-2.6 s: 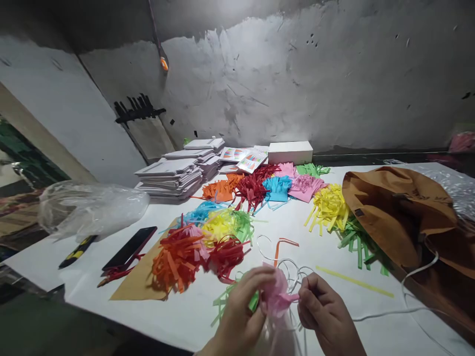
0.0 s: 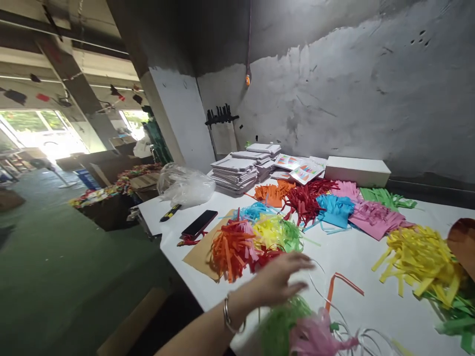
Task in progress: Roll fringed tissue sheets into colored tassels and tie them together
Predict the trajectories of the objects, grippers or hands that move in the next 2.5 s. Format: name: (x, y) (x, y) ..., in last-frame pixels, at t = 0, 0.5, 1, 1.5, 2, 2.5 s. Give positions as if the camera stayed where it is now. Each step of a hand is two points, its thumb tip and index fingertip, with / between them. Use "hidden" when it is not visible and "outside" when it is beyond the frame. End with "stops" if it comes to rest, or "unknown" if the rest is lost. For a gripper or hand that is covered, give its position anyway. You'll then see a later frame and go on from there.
pink tissue tassel: hidden (325, 339) outside outside outside outside
white string: hidden (356, 341) outside outside (369, 353) (358, 355)
left hand: (306, 285)/(316, 265) (272, 216)/(270, 212) outside outside outside outside

